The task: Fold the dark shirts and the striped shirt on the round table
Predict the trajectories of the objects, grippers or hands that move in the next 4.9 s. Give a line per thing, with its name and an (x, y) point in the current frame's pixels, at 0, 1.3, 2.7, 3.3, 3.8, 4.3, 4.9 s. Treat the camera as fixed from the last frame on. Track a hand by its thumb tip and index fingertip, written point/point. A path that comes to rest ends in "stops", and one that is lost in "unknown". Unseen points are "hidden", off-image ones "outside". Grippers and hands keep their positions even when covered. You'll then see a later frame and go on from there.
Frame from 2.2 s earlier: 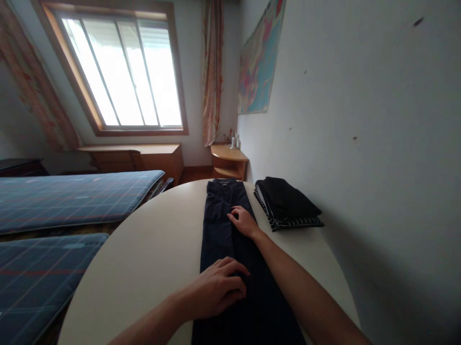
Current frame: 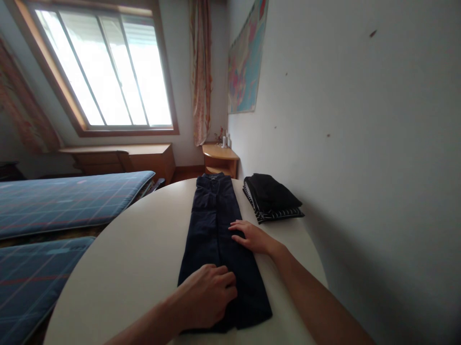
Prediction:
navy collared shirt: (220, 235) (220, 236) (222, 244) (222, 246) (220, 236) (218, 229) (214, 225)
left hand: (229, 304)/(229, 301) (238, 302)/(242, 298) (225, 297)/(240, 280) (222, 293)/(235, 264) (219, 272)/(226, 242) (218, 277)/(227, 242) (223, 278)/(227, 244)
right hand: (233, 238)/(228, 230) (232, 240)/(226, 233) (230, 240)/(226, 236) (226, 226)/(228, 230) (209, 195)/(214, 198) (210, 188)/(210, 191) (196, 186)/(196, 185)

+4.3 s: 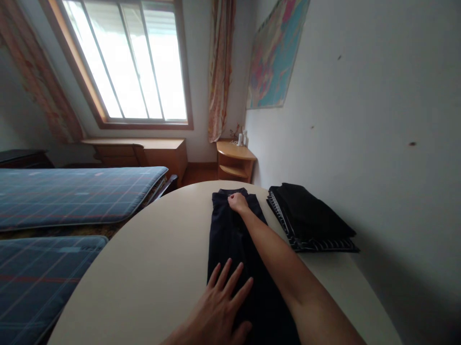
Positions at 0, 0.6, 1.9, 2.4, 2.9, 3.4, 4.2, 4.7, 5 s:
navy collared shirt: (239, 253) (235, 248) (249, 273) (249, 275) (245, 272) (240, 259) (243, 266) (246, 268) (248, 269)
left hand: (243, 333)/(255, 280) (249, 331)/(254, 280) (244, 271)/(242, 243) (249, 265)/(244, 243) (245, 262)/(239, 237) (238, 231)/(233, 215) (244, 321)/(244, 274) outside outside
right hand: (228, 197)/(229, 200) (213, 193)/(212, 191) (250, 239)/(237, 224) (250, 242)/(241, 234) (242, 246)/(240, 228) (243, 236)/(241, 224) (242, 257)/(241, 238) (263, 332)/(262, 320) outside

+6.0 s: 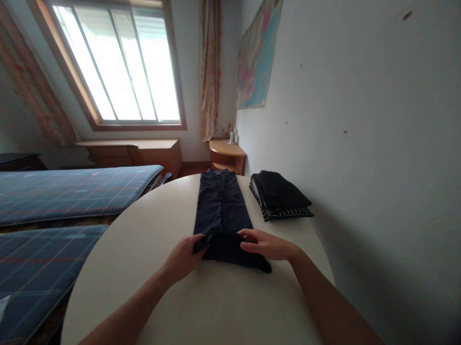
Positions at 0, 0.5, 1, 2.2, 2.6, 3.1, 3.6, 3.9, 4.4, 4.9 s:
navy collared shirt: (225, 220) (225, 218) (225, 221) (224, 234) (225, 227) (225, 230) (227, 244) (227, 245) (226, 232) (226, 251)
left hand: (206, 246)/(207, 250) (206, 241)/(205, 247) (204, 237)/(202, 243) (202, 249)/(210, 246) (204, 216)/(207, 214) (202, 228)/(205, 223) (203, 244)/(205, 235) (204, 241)/(206, 237) (207, 208)/(210, 207) (205, 228)/(207, 228)
right hand: (241, 248)/(235, 239) (257, 259)/(259, 256) (253, 229)/(250, 227) (249, 247)/(251, 247) (247, 213)/(246, 214) (245, 225)/(242, 223) (241, 239)/(244, 231) (241, 240)/(242, 233) (242, 205)/(239, 202) (241, 229)/(240, 224)

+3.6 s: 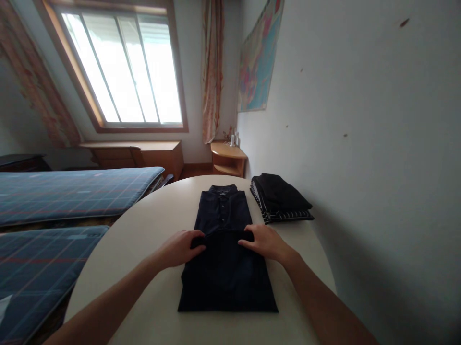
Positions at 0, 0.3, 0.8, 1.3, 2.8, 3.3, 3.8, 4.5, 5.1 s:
navy collared shirt: (227, 247) (227, 248) (226, 235) (226, 254) (227, 256) (228, 256) (210, 245) (211, 243) (210, 237)
left hand: (203, 247)/(205, 237) (204, 244)/(206, 240) (207, 210)/(210, 209) (205, 230)/(208, 231) (207, 206)/(209, 203) (227, 225)/(223, 210) (226, 231)/(222, 214) (219, 226)/(215, 213) (229, 257)/(229, 233)
right hand: (241, 242)/(244, 234) (241, 243)/(242, 236) (242, 208)/(239, 205) (241, 232)/(240, 227) (241, 205)/(239, 203) (226, 210)/(223, 205) (229, 208)/(233, 204) (223, 227)/(224, 215) (231, 225)/(232, 215)

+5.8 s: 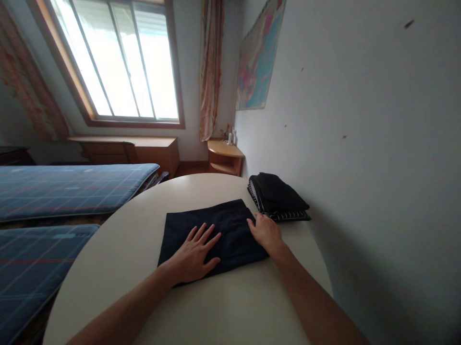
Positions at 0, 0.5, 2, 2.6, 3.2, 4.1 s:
navy collared shirt: (211, 239) (214, 240) (192, 245) (191, 246) (226, 242) (232, 242)
right hand: (250, 219)/(256, 219) (253, 220)/(256, 219) (169, 230)/(167, 219) (184, 230)/(188, 216) (220, 230)/(219, 217) (242, 223)/(247, 227)

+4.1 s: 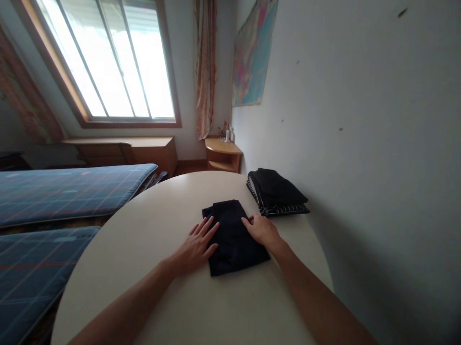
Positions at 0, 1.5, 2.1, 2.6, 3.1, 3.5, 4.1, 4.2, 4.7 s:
navy collared shirt: (233, 237) (266, 172) (275, 183) (277, 184) (280, 186) stops
left hand: (217, 244)/(219, 223) (210, 237)/(209, 220) (210, 237)/(209, 222) (211, 237)/(211, 223) (213, 239)/(214, 222) stops
right hand: (243, 218)/(248, 222) (264, 157)/(262, 153) (275, 171)/(277, 173) (270, 175)/(272, 174) (227, 229)/(232, 214) unknown

